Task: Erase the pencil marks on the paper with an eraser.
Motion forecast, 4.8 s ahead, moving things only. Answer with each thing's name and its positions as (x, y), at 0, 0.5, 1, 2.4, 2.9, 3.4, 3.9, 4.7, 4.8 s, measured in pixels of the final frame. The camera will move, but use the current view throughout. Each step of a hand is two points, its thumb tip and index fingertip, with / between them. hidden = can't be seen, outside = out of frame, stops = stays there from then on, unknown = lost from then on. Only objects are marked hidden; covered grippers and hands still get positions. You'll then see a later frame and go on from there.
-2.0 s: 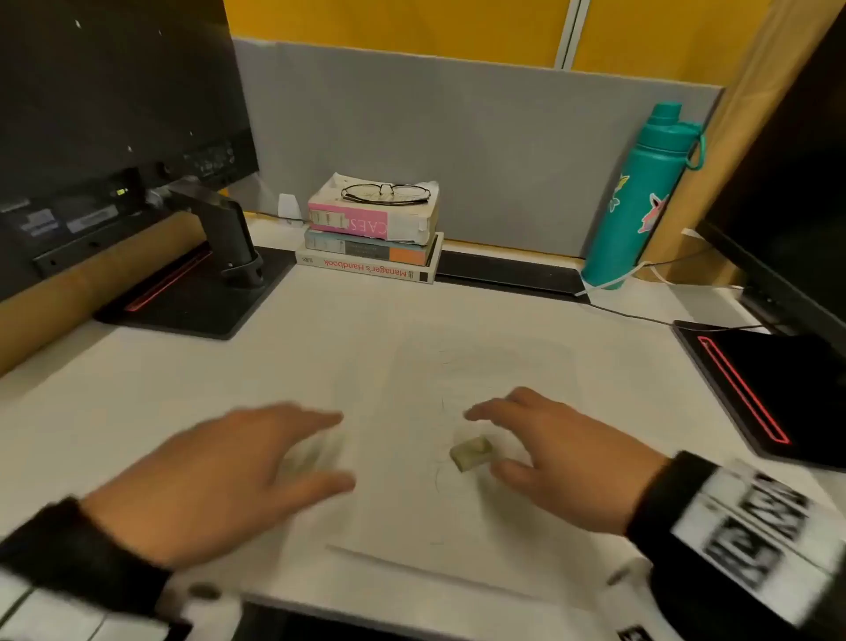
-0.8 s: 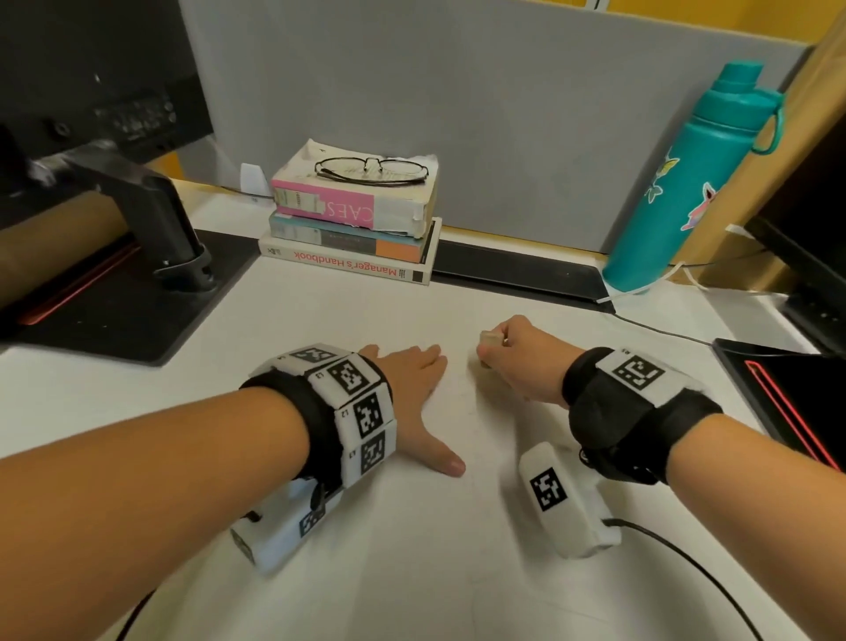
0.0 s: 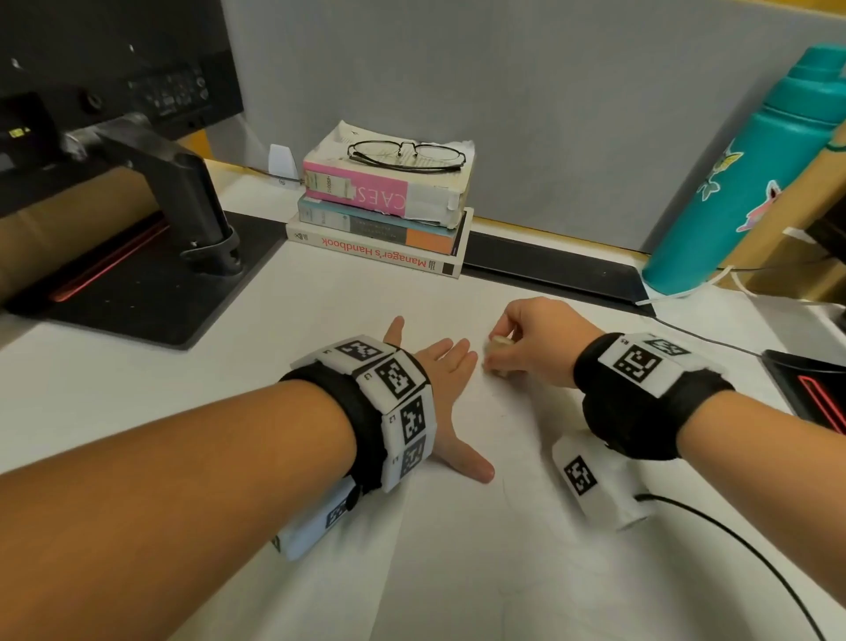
small off-white eraser: (494, 348) (500, 354) (494, 344) (514, 358) (533, 352) (583, 364) (548, 370) (556, 381) (589, 392)
left hand: (491, 467)/(477, 348) (494, 466)/(477, 346) (492, 467)/(476, 346) (494, 465)/(476, 345) (497, 464)/(477, 345) (504, 460)/(480, 344) (539, 460)/(511, 344) (544, 464)/(507, 344) (544, 464)/(509, 345)
right hand: (477, 359)/(488, 347) (490, 366)/(499, 351) (481, 353)/(495, 342) (507, 375)/(517, 358) (520, 367)/(533, 354) (593, 343)/(585, 376) (541, 348)/(547, 355) (557, 379)/(570, 379) (576, 392)/(595, 390)

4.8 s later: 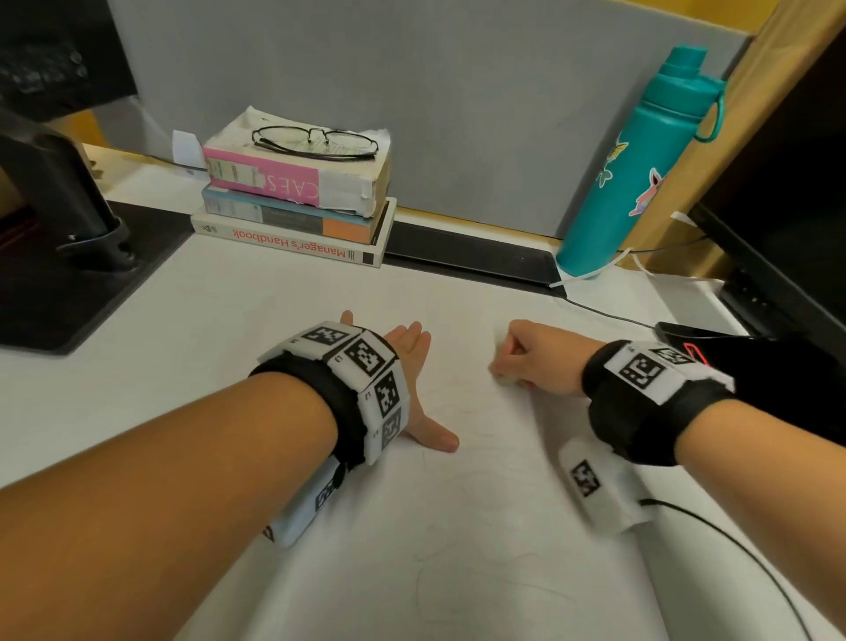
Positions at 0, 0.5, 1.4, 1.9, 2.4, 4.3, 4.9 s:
small off-white eraser: (498, 369) (464, 361) (521, 369) (543, 350) (540, 350) (542, 347) (423, 376)
left hand: (456, 441)/(427, 329) (456, 439)/(426, 328) (458, 440)/(428, 330) (562, 452)/(576, 382) (538, 396)/(503, 333) unknown
right hand: (488, 370)/(503, 367) (458, 353)/(470, 354) (508, 369)/(524, 369) (545, 336)/(543, 360) (545, 334)/(539, 359) (549, 335)/(553, 336) (416, 372)/(422, 370)

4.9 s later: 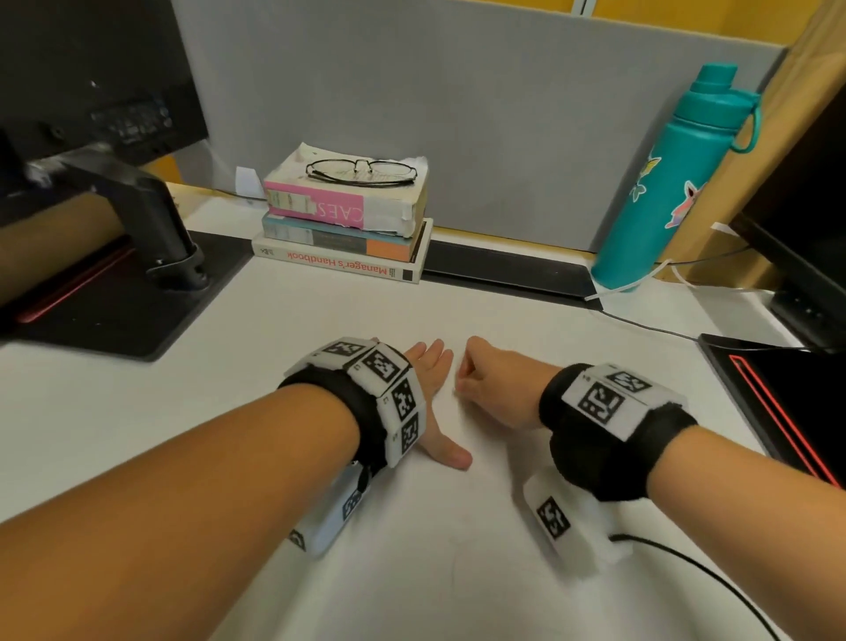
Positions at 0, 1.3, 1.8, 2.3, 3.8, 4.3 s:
small off-white eraser: (461, 385) hidden (491, 382) hidden (555, 384) (532, 380)
left hand: (465, 462)/(451, 348) (469, 459)/(457, 348) (471, 462)/(457, 347) (472, 460)/(474, 358) (521, 442)/(485, 348) (520, 462)/(483, 351)
right hand: (455, 380)/(460, 379) (466, 375)/(474, 371) (482, 388)/(491, 384) (483, 404)/(490, 396) (550, 380)/(559, 384) (528, 377)/(535, 375)

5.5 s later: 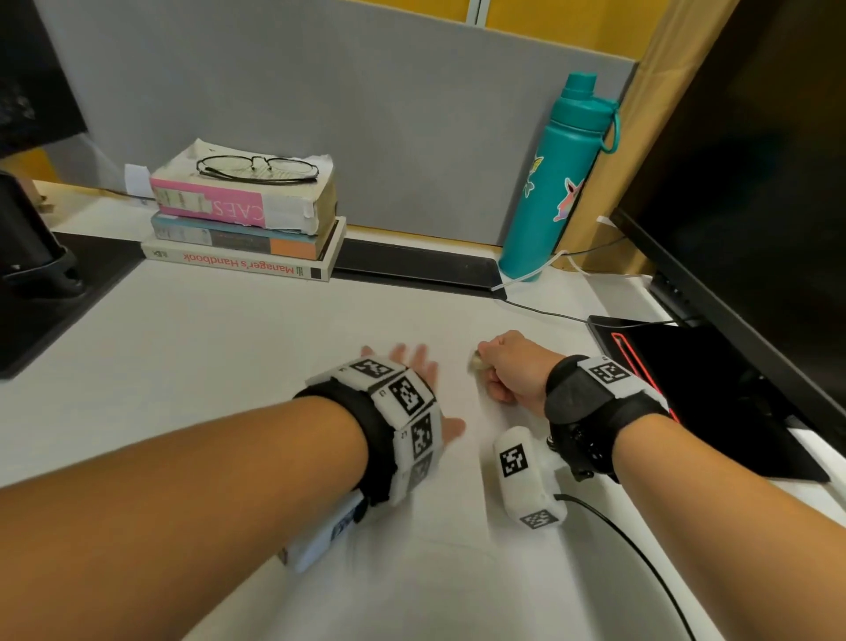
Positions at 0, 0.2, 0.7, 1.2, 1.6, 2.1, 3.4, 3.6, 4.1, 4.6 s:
left hand: (462, 422)/(440, 359) (446, 416)/(422, 360) (394, 441)/(374, 350) (368, 492)/(370, 364) (370, 492)/(375, 366) (366, 493)/(378, 372) (375, 493)/(387, 367) stops
right hand: (481, 344)/(485, 363) (474, 347)/(478, 362) (462, 351)/(475, 364) (352, 416)/(361, 405) (353, 418)/(365, 411) (346, 444)/(338, 455) (388, 406)/(395, 403) (381, 421)/(387, 425) (377, 426)/(383, 427) (386, 428)/(397, 421)

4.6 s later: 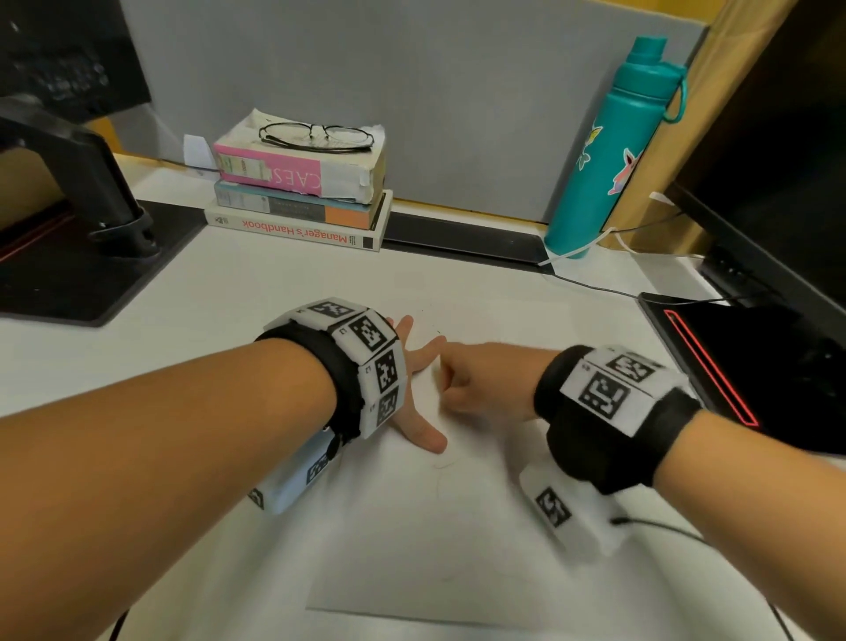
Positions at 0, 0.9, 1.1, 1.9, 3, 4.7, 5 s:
small off-white eraser: hidden (506, 355) (473, 366) (514, 388) (517, 365) (507, 372) (532, 346)
left hand: (438, 446)/(443, 334) (490, 409)/(459, 330) (489, 439)/(467, 339) (491, 441)/(467, 339) (530, 457)/(505, 349) (510, 454)/(476, 345) (538, 460)/(522, 355)
right hand: (448, 387)/(458, 381) (497, 344)/(510, 347) (470, 351)/(475, 355) (507, 379)/(518, 387) (509, 357)/(526, 370) (502, 368)/(508, 372) (534, 336)/(540, 350)

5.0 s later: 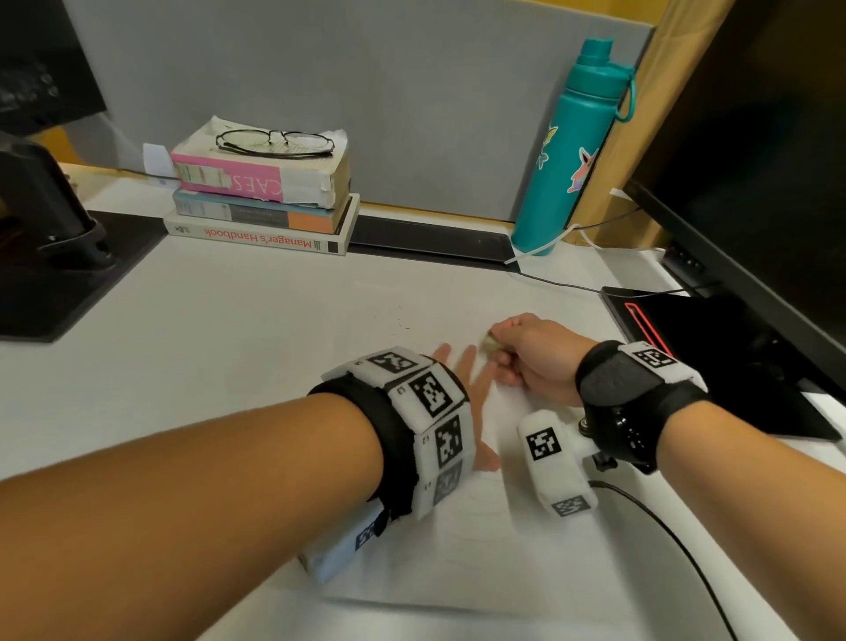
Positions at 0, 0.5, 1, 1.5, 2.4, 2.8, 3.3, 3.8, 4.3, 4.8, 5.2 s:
small off-white eraser: (490, 344) (487, 347) (416, 381) (433, 390) (477, 357) (482, 355) (483, 357) (404, 404) hidden hidden hidden
left hand: (498, 455)/(483, 353) (516, 456)/(517, 405) (401, 467)/(404, 350) (402, 467)/(405, 348) (401, 471)/(404, 350) (463, 425)/(435, 353) (480, 475)/(476, 397) (405, 485)/(401, 352) (408, 481)/(412, 355) (409, 484)/(400, 350) (409, 486)/(418, 366)
right hand: (493, 334)/(496, 347) (491, 331)/(488, 342) (413, 373)/(432, 385) (428, 388)/(438, 382) (470, 350)/(481, 370) (481, 339)/(489, 362) (484, 342)/(488, 363) (396, 394)/(409, 383) (380, 418)/(380, 413) (403, 392)/(413, 387) (397, 407)/(408, 406)

